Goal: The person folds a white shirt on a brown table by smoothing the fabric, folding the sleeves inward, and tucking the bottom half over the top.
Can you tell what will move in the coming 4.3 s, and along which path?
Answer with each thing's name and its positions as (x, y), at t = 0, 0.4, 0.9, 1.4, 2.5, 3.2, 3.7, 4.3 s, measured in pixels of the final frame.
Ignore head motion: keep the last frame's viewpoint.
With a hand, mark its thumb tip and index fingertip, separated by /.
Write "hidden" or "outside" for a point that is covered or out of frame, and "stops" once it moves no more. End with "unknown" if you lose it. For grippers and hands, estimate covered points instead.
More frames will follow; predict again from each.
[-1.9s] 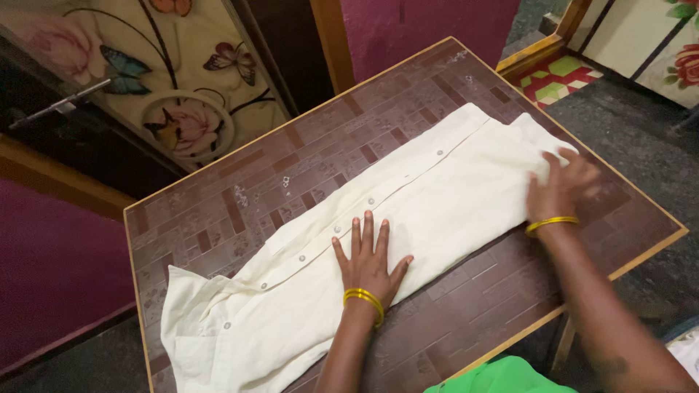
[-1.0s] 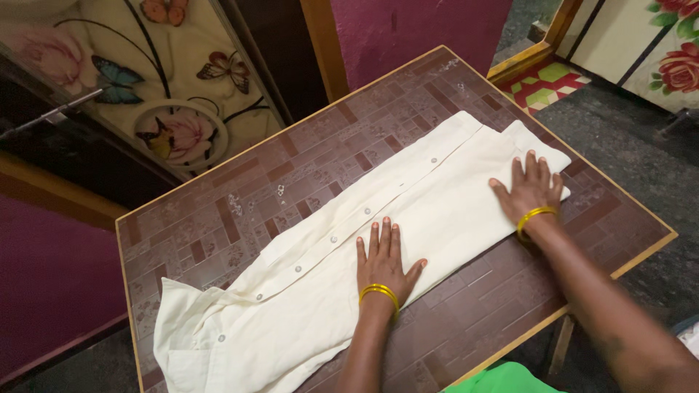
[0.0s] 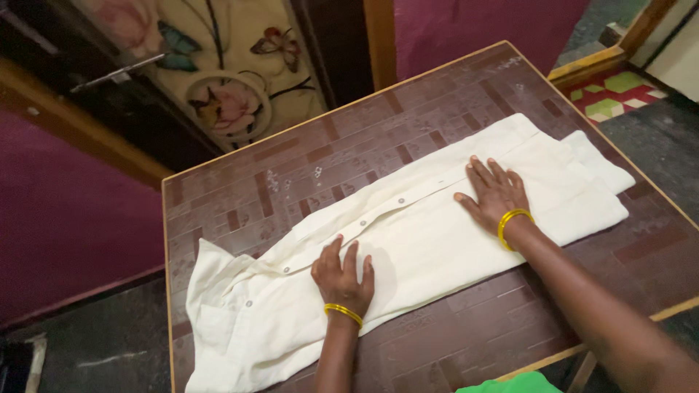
white button-up shirt: (393, 240) (398, 248) (402, 246) (402, 247) (435, 239) stops
left hand: (370, 259)/(353, 240) (344, 256)/(305, 240) (375, 240)/(347, 211) (378, 247)/(345, 217) (304, 258)/(301, 256) (278, 278)/(260, 289) (262, 294)/(239, 300) (272, 315)/(247, 302)
right hand: (457, 198)/(470, 165) (463, 211)/(477, 177) (395, 229)/(400, 194) (404, 209)/(412, 178) (366, 248)/(358, 231) (286, 257)/(279, 244) (283, 242)/(279, 224) (291, 208)/(288, 199)

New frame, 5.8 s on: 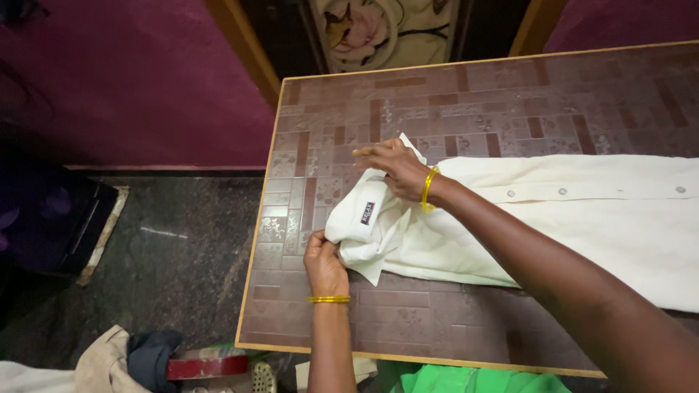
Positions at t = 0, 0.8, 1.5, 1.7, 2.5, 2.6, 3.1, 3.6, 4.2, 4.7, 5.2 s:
left hand: (334, 239)/(329, 231) (352, 229)/(320, 223) (321, 212)/(316, 214) (321, 217)/(317, 208) (318, 202)/(314, 198) (314, 201)/(310, 193) (387, 251)/(371, 220) (394, 244)/(379, 220) (350, 202)/(357, 198) (360, 200)/(368, 203) (354, 189)/(352, 190)
right hand: (391, 177)/(359, 169) (374, 156)/(367, 149) (388, 173)/(386, 154) (382, 152)/(385, 142) (405, 220)/(386, 192) (407, 235)/(381, 203) (398, 233)/(385, 200) (399, 229)/(392, 190) (394, 227)/(390, 191) (397, 232)/(386, 197) (394, 242)/(382, 216)

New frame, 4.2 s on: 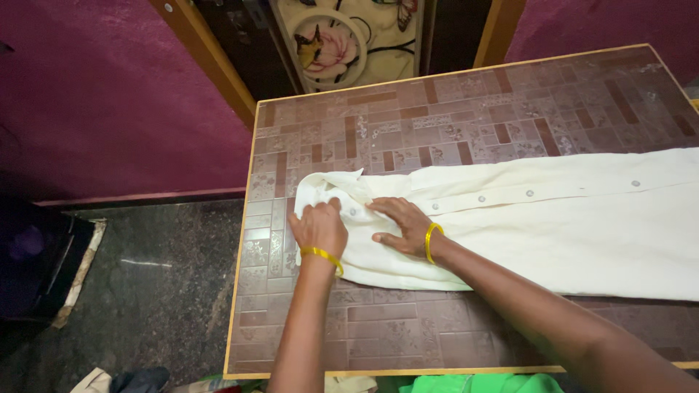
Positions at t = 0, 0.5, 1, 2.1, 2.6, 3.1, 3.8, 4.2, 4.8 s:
white button-up shirt: (511, 228) (511, 227) (508, 228) (495, 230) (463, 232) (456, 233) stops
left hand: (331, 218)/(338, 213) (341, 215)/(349, 217) (335, 205)/(333, 206) (373, 213)/(333, 191) (395, 211)/(370, 182) (439, 219)/(410, 183) (438, 218)/(408, 182) stops
right hand: (376, 240)/(369, 205) (379, 244)/(366, 211) (376, 254)/(364, 230) (485, 216)/(511, 183) (470, 212)/(497, 180) (477, 194)/(496, 166) (536, 204)/(572, 178) (526, 218)/(548, 187) (614, 202)/(626, 183)

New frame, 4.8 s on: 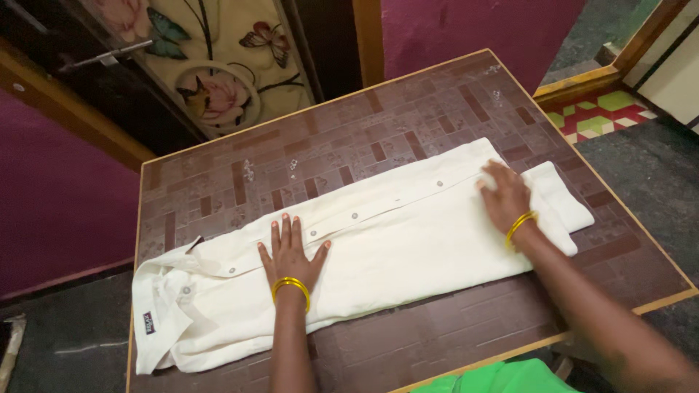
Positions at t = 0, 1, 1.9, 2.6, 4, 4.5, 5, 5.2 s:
left hand: (329, 243)/(293, 217) (334, 251)/(303, 223) (334, 268)/(331, 255) (346, 292)/(337, 280) (336, 254)/(311, 232) (337, 255)/(312, 233) (336, 255)/(312, 232) (342, 257)/(312, 227)
right hand: (478, 187)/(482, 168) (510, 147)/(510, 137) (512, 212)/(521, 163) (518, 200)/(530, 181) (489, 174)/(505, 149) (509, 144)/(506, 138) (519, 181)/(525, 163) (467, 183)/(480, 151)

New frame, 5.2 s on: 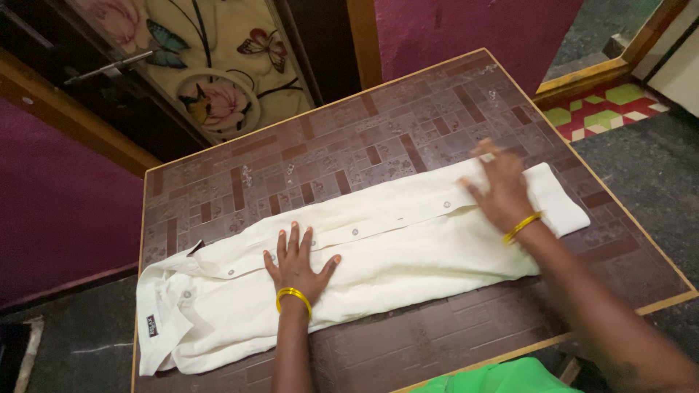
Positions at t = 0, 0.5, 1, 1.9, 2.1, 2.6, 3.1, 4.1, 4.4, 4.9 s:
white button-up shirt: (356, 260) (355, 259) (357, 252) (345, 252) (348, 250) (346, 252) stops
left hand: (338, 259)/(308, 229) (340, 259)/(308, 225) (354, 269)/(314, 224) (366, 296)/(334, 248) (371, 294)/(363, 281) (391, 285)/(383, 281) (390, 288)/(384, 285) (386, 296)/(380, 293) (352, 256)/(339, 226) (355, 280)/(334, 226)
right hand: (462, 185)/(474, 153) (420, 226)/(432, 187) (435, 189)/(450, 154) (446, 213)/(465, 180) (458, 202)/(474, 177) (406, 214)/(409, 193) (402, 224)/(401, 196) (404, 223)/(401, 195) (395, 223)/(398, 192) (342, 268)/(346, 227)

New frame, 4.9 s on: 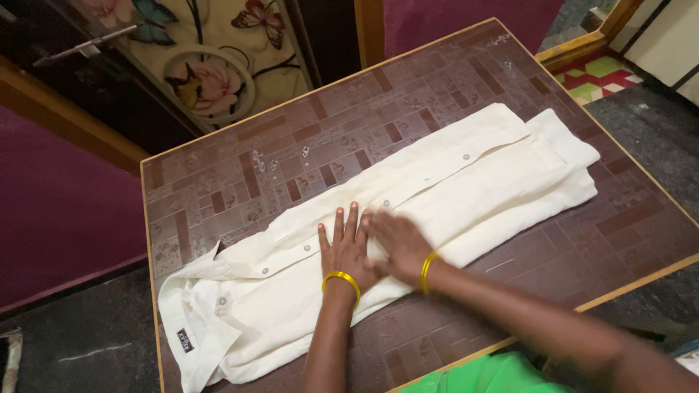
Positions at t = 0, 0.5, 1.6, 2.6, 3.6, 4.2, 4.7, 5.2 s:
left hand: (392, 266)/(364, 212) (408, 266)/(366, 209) (407, 270)/(366, 210) (407, 289)/(371, 215) (407, 289)/(372, 215) (406, 289)/(371, 216) (405, 288)/(370, 216) (339, 254)/(301, 224)
right hand: (374, 255)/(374, 213) (501, 175)/(517, 145) (589, 162)/(594, 140) (475, 193)/(495, 159) (529, 130)/(535, 127) (530, 122)/(528, 115) (439, 185)/(462, 150) (474, 152)/(498, 123)

